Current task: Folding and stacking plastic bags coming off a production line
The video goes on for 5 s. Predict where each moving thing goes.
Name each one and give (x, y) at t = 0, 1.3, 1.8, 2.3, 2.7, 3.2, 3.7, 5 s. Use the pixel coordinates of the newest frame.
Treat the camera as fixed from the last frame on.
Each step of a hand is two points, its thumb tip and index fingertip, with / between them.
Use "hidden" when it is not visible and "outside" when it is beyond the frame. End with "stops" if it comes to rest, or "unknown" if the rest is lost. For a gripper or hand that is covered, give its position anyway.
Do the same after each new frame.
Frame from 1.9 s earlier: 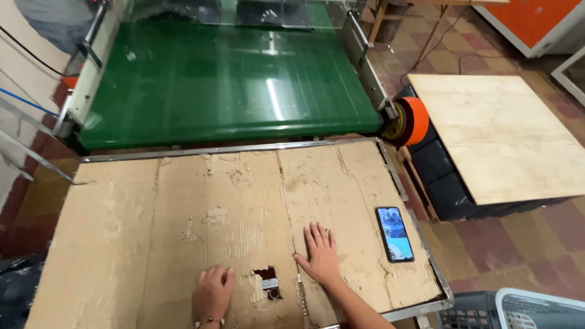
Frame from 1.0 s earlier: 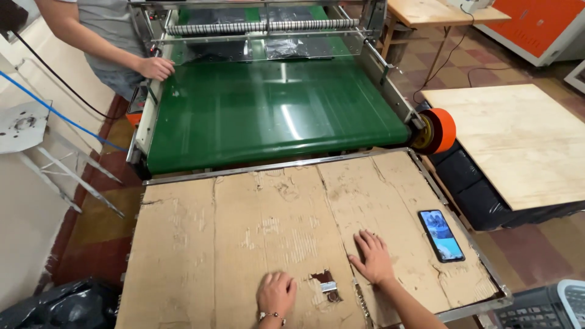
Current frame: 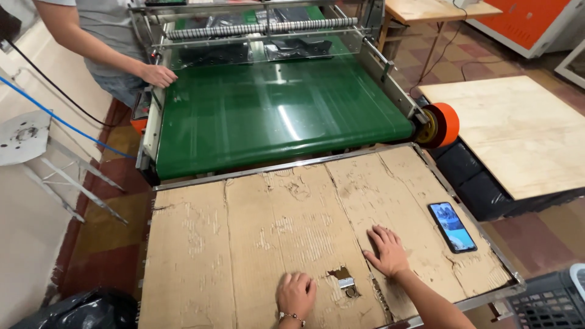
left hand: (314, 279)/(307, 287) (311, 286)/(305, 290) (310, 288)/(304, 291) (302, 283)/(299, 286) (312, 297)/(304, 299) (311, 295)/(304, 299) (310, 295)/(303, 300) (251, 185)/(251, 190)
right hand: (363, 250)/(367, 228) (365, 250)/(370, 229) (366, 267)/(367, 232) (354, 259)/(362, 240) (355, 261)/(363, 243) (356, 261)/(363, 243) (354, 261)/(362, 243) (356, 166)/(348, 167)

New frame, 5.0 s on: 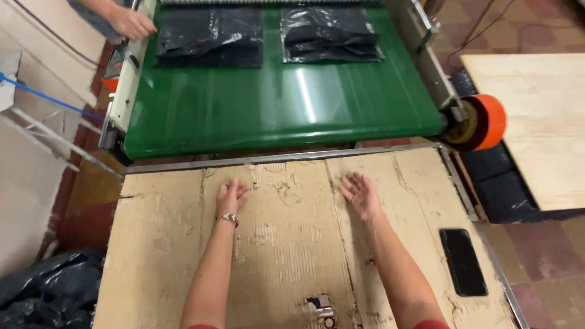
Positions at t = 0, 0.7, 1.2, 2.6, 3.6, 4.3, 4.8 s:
black plastic bag bundle: (210, 38) (202, 133) (190, 254) (163, 322) (211, 232) (211, 223) (207, 259)
black plastic bag bundle: (330, 35) (353, 118) (372, 184) stops
left hand: (235, 179)/(235, 183) (199, 197)/(196, 203) outside outside (102, 244)/(128, 253) (215, 234)/(203, 217) (143, 221)/(176, 216)
right hand: (364, 174)/(353, 171) (365, 182)/(362, 186) (305, 275)/(297, 265) outside (259, 174)/(263, 174) (250, 162)/(267, 155) (258, 240)/(255, 234)

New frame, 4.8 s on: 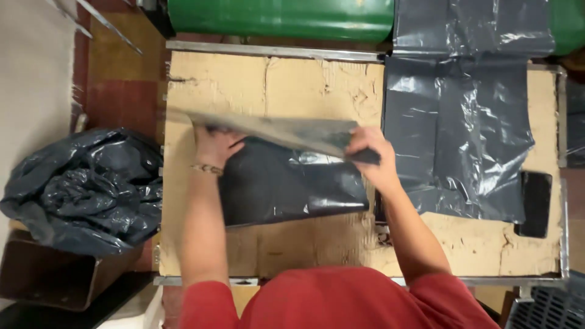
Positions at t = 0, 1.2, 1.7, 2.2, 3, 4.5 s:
black plastic bag bundle: (288, 169) (283, 174) (290, 197) (264, 207) (266, 213) (266, 213)
black plastic bag bundle: (462, 105) (462, 105) (462, 105) (462, 105) (446, 124) (405, 161)
left hand: (205, 115)/(238, 113) (245, 230)/(242, 219) (222, 178)/(234, 179) (228, 195)/(214, 190) (388, 176)/(376, 181) (407, 239)/(408, 216)
right hand: (346, 157)/(346, 151) (285, 218)/(283, 187) (321, 232)/(314, 225) (431, 244)/(426, 238) (548, 141)/(559, 127) (476, 226)/(487, 211)

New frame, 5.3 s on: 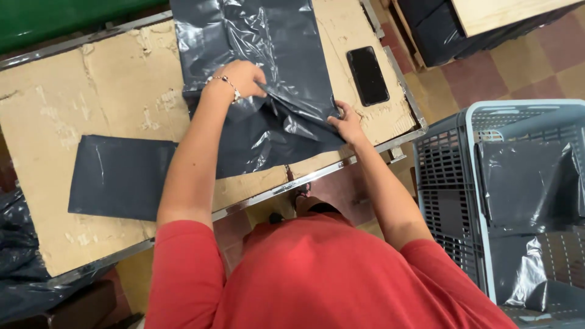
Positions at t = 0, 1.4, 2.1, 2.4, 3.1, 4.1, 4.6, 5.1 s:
black plastic bag bundle: (261, 82) (273, 127) (272, 63) (267, 52) (274, 39) (272, 86) (310, 102) (319, 106)
left hand: (264, 93)/(265, 86) (227, 256)/(224, 243) (203, 60)/(195, 63) (203, 52)/(191, 53) (275, 72)/(266, 66) (255, 151)/(252, 150) (282, 79)/(288, 114) (301, 91)/(289, 89)
right hand: (327, 119)/(333, 100) (409, 181)/(398, 175) (309, 5)/(315, 6) (295, 3)/outside outside (285, 145)/(271, 114) (326, 152)/(326, 154) (349, 137)/(342, 143)

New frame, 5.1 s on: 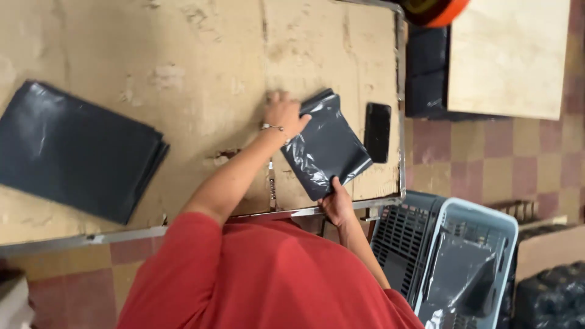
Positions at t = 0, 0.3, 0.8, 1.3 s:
black plastic bag bundle: (324, 146) (330, 158) (103, 157) (100, 158)
left hand: (309, 117)/(296, 108) (324, 120)/(319, 114) (26, 131)/outside (53, 131)/(23, 123)
right hand: (334, 177)/(324, 178) (335, 181)/(330, 179) (171, 173)/(174, 145) (142, 166)/(156, 146)

